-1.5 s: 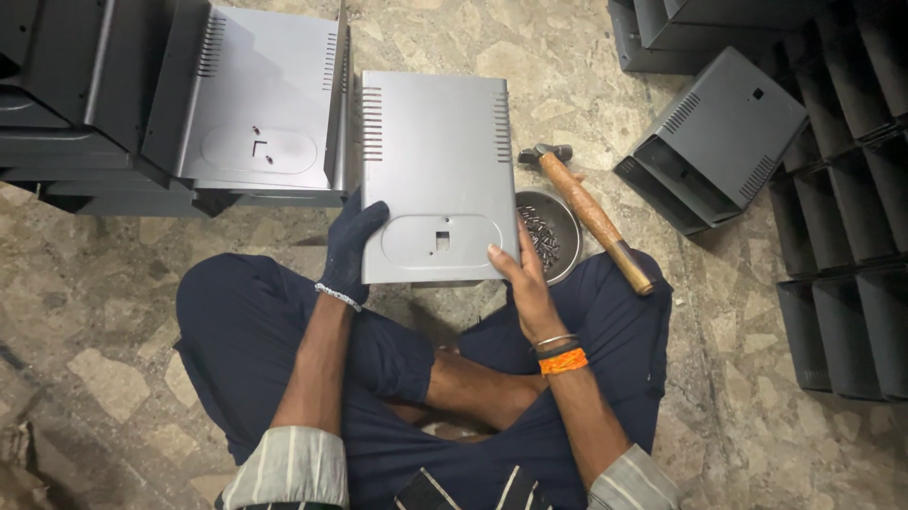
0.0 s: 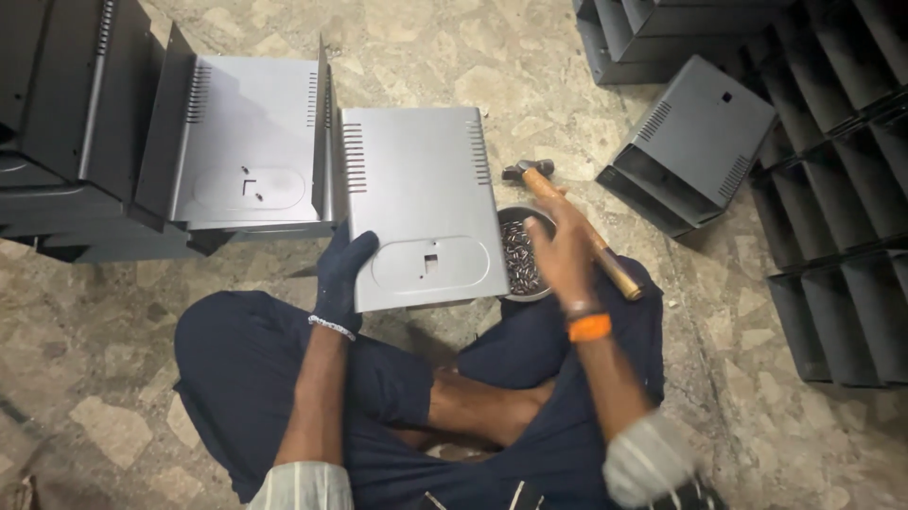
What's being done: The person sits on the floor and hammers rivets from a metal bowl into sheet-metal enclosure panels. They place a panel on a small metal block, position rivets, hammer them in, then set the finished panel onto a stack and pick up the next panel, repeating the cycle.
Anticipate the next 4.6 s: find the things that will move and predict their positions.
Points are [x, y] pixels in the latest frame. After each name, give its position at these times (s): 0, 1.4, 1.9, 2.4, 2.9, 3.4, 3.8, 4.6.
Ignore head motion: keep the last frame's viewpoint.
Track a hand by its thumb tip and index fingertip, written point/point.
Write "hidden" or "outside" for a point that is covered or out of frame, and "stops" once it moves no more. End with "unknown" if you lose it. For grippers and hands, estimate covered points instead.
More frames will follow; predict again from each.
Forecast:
wooden-handled hammer: [567, 220] [696, 212] [658, 227] [472, 306] [662, 216] [612, 218] [548, 271] [562, 224]
right hand: [530, 223]/[538, 202] [536, 314]/[548, 279] [550, 295]/[554, 290] [463, 343]/[476, 334] [558, 278]/[552, 281] [543, 263]/[553, 269] [524, 271]/[534, 282] [488, 241]/[492, 214]

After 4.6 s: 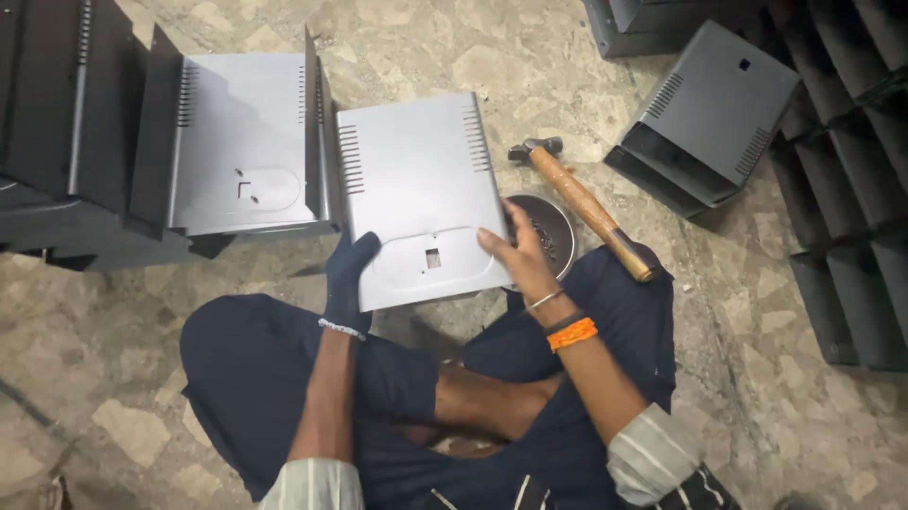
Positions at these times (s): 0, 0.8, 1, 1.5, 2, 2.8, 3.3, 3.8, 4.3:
grey vented sheet-metal panel: [423, 200] [219, 122] stops
left hand: [370, 242]/[371, 218] [229, 209]/[194, 168] [216, 210]/[187, 180] [323, 211]/[304, 221] [327, 217]/[316, 233] [337, 237]/[318, 235] [391, 260]/[385, 252] stops
right hand: [487, 231]/[491, 203] [279, 175]/[280, 150] [317, 165]/[321, 142] [515, 233]/[515, 226] [505, 239]/[505, 232] [491, 265]/[500, 240] [500, 283]/[510, 234] [487, 265]/[487, 237] [505, 286]/[506, 235]

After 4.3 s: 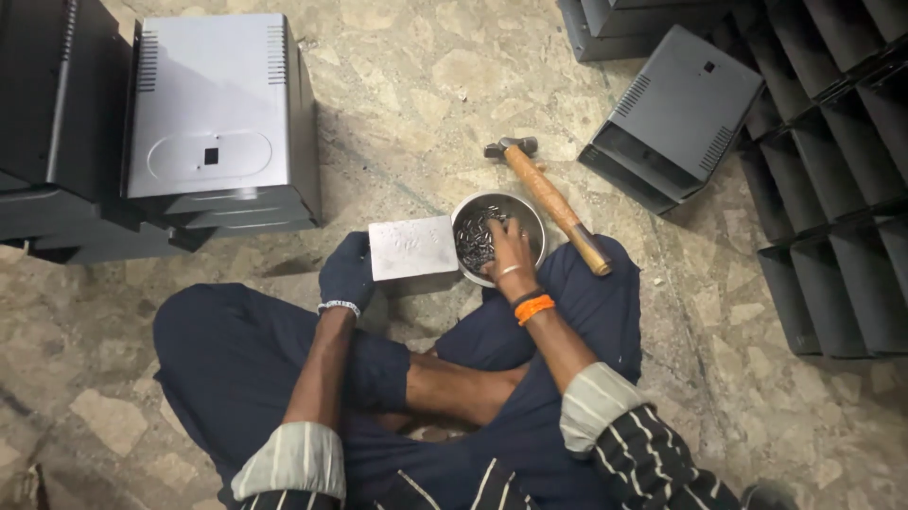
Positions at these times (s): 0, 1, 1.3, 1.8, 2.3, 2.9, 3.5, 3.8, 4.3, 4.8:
small metal rivet: hidden hidden [439, 265] [382, 273] stops
left hand: [378, 247]/[371, 241] [368, 254]/[368, 242] [365, 256]/[366, 243] [366, 253]/[363, 241] [365, 252]/[362, 241] [363, 253]/[363, 241] [354, 236]/[351, 223] [339, 190]/[338, 176] [624, 221]/[620, 197] [656, 235]/[646, 193]
right hand: [486, 272]/[488, 221] [485, 236]/[487, 237] [435, 258]/[433, 252] [391, 274]/[370, 277] [401, 275]/[401, 254] [399, 243]/[396, 228] [403, 241]/[402, 214] [467, 240]/[469, 223] [640, 206]/[652, 187] [673, 193]/[688, 166]

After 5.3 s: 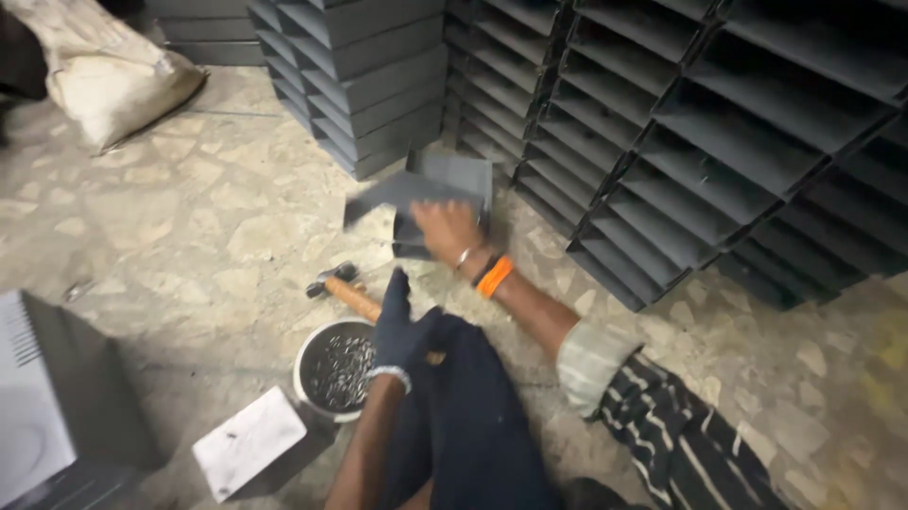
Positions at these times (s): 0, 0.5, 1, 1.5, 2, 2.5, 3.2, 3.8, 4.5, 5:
grey vented sheet-metal panel: [404, 201] [317, 230] [167, 295] [202, 392] [199, 396] [203, 398] [211, 389] stops
wooden-handled hammer: [360, 302] [360, 302] [360, 302] [360, 302] [360, 302] [360, 302] [360, 302] [360, 302] [365, 302] [301, 431]
left hand: [435, 308]/[398, 272] [309, 311]/[240, 285] [16, 418]/[40, 375] [128, 475]/[148, 452] [128, 483]/[133, 444] [134, 485]/[139, 447] [139, 476]/[141, 441] stops
right hand: [429, 221]/[420, 209] [409, 201]/[381, 208] [277, 339]/[261, 328] [248, 465]/[260, 396] [248, 472]/[259, 397] [255, 468]/[264, 397] [264, 455]/[275, 390] [268, 451]/[278, 389] [351, 310]/[348, 286] [275, 492]/[292, 444]

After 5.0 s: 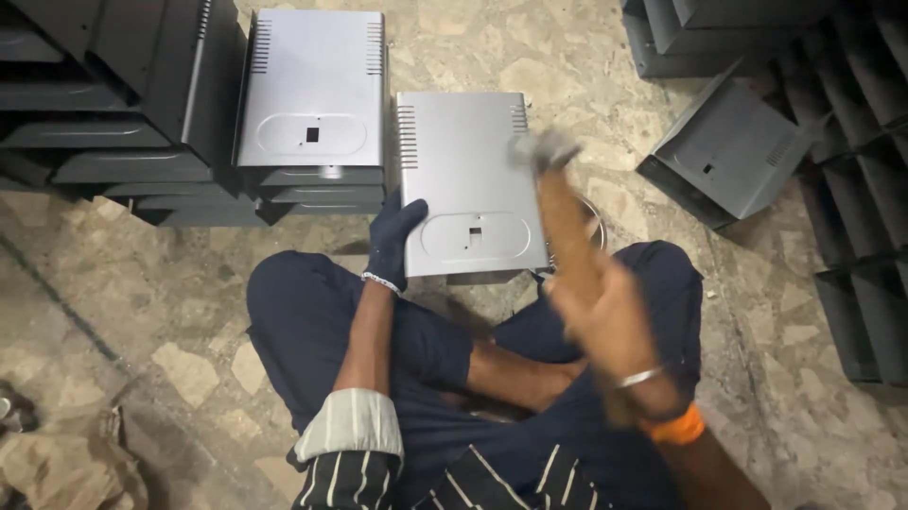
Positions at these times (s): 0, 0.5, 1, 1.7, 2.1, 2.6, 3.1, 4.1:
grey vented sheet-metal panel: [470, 183] [469, 185] [469, 185] [470, 183] [479, 185] [481, 184] [482, 181] [333, 82]
wooden-handled hammer: [575, 255] [776, 215] [678, 221] [543, 261] [614, 228] [625, 179] [627, 198] [627, 198]
left hand: [421, 205]/[419, 184] [423, 207]/[416, 185] [424, 206]/[419, 183] [427, 206]/[423, 185] [433, 210]/[425, 184] [432, 208]/[428, 186] [426, 204]/[430, 183] [394, 123]/[389, 115]
right hand: [548, 285]/[567, 259] [574, 266]/[579, 250] [588, 297]/[592, 287] [542, 277]/[552, 272] [576, 260]/[582, 264] [613, 191]/[626, 176] [574, 194]/[580, 183] [559, 210]/[558, 203]

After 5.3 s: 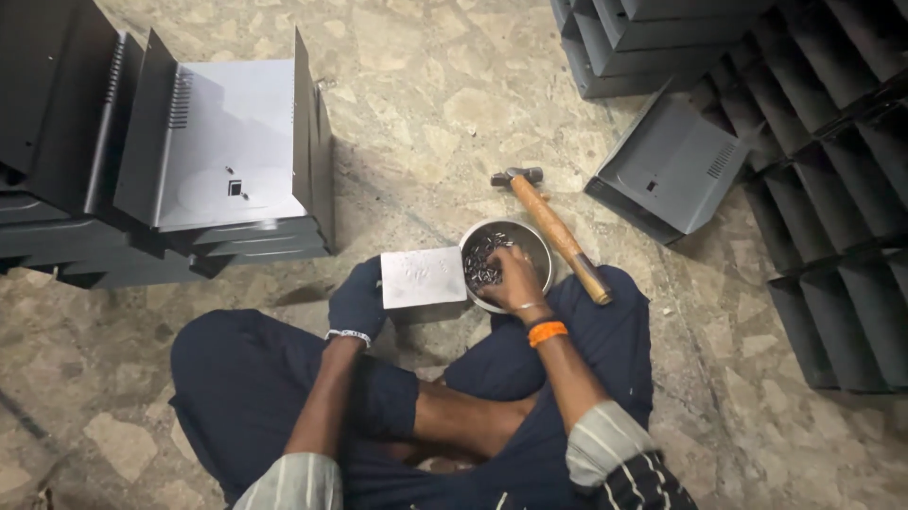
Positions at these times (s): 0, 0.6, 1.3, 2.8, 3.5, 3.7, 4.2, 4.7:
small metal rivet: hidden hidden hidden [477, 282] [420, 356] [416, 323] [409, 296] [409, 302]
right hand: [484, 291]/[492, 260] [489, 264]/[488, 251] [479, 284]/[496, 246] [478, 287]/[472, 272] [409, 367]/[411, 352] [410, 334]/[399, 325] [397, 307]/[384, 279] [431, 282]/[427, 276]

